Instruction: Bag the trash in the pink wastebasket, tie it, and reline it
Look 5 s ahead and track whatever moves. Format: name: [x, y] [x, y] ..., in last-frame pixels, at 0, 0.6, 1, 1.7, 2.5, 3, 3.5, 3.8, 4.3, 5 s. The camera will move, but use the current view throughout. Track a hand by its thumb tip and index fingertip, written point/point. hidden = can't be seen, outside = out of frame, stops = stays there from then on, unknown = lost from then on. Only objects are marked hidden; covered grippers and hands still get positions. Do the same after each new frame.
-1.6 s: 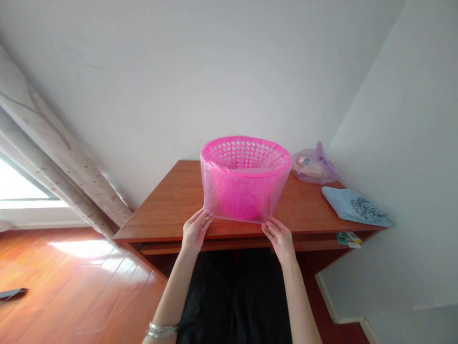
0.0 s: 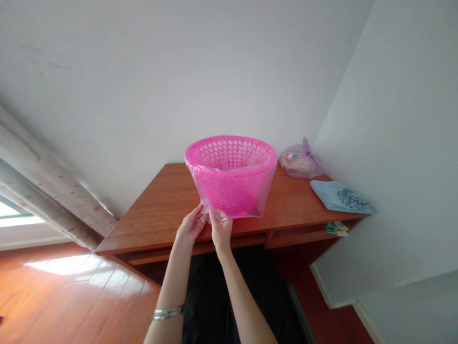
empty translucent purple bin liner: [231, 188] [231, 189] [230, 189] [234, 185] [230, 187] [228, 188] [232, 187] [245, 190] [249, 182] [249, 182]
left hand: [203, 207]/[205, 205] [194, 205]/[202, 202] [193, 201]/[195, 195] [173, 159]/[175, 148] [220, 133]/[218, 130] [222, 142]/[214, 138] [216, 130]/[208, 125] [250, 184]/[251, 159] [215, 204]/[232, 175] [283, 178]/[279, 167]
right hand: [211, 211]/[210, 208] [211, 212]/[210, 209] [215, 211]/[214, 209] [292, 171]/[285, 163] [234, 131]/[232, 117] unknown

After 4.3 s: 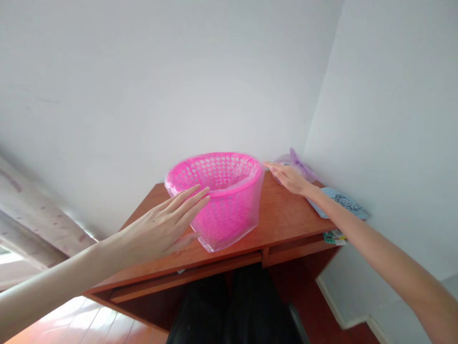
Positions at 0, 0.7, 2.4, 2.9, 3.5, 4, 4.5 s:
empty translucent purple bin liner: [220, 206] [220, 206] [213, 189] [205, 186] [208, 195] [204, 189] [208, 165]
left hand: [196, 230]/[210, 199] [266, 196]/[263, 182] [164, 177]/[175, 174] [150, 176]/[161, 169] [184, 215]/[180, 206] [185, 196]/[178, 187] [165, 156]/[161, 151]
right hand: [271, 170]/[260, 166] [255, 160]/[246, 158] [259, 176]/[256, 178] [266, 166]/[261, 167] [268, 201]/[269, 187] [255, 193]/[259, 192] [267, 135]/[271, 143]

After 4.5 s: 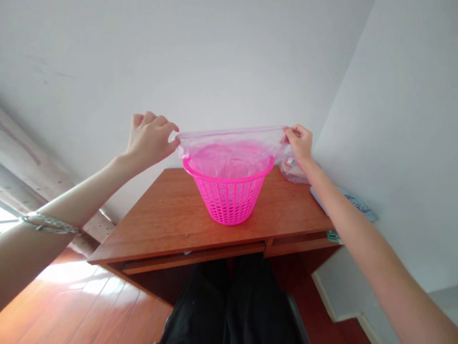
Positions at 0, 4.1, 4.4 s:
empty translucent purple bin liner: [230, 150] [233, 285] [199, 312]
left hand: [181, 140]/[177, 134] [216, 290]/[221, 283] [208, 277]/[210, 266]
right hand: [285, 127]/[287, 135] [258, 281]/[250, 250] outside/[176, 343]

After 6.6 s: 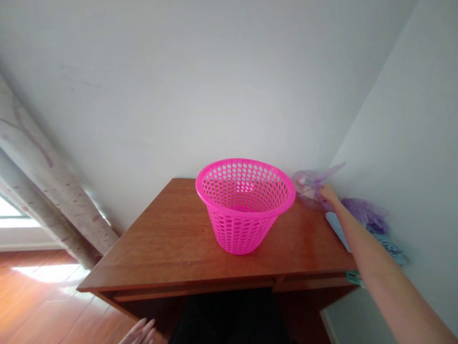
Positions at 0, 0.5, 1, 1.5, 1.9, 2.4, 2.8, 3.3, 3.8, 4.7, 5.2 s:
purple plastic bag with trash: hidden [320, 163] [274, 129] [246, 188] [244, 186] [245, 196] [244, 182] [244, 176] [246, 176] [249, 176] [254, 220]

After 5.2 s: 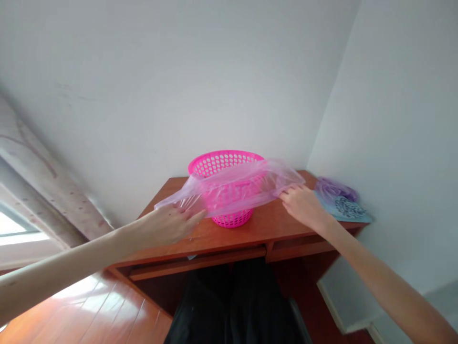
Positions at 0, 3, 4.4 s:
purple plastic bag with trash: [233, 187] [229, 192] [223, 197]
left hand: [190, 223]/[206, 214] [192, 211]/[193, 206] [186, 223]/[188, 217]
right hand: [286, 201]/[279, 200] [261, 209]/[264, 204] [262, 209]/[259, 205]

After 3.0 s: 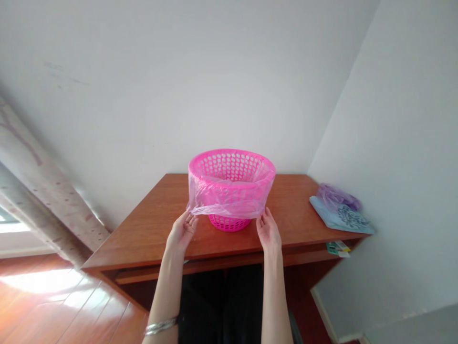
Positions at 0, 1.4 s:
left hand: [189, 213]/[191, 207] [181, 226]/[185, 219]

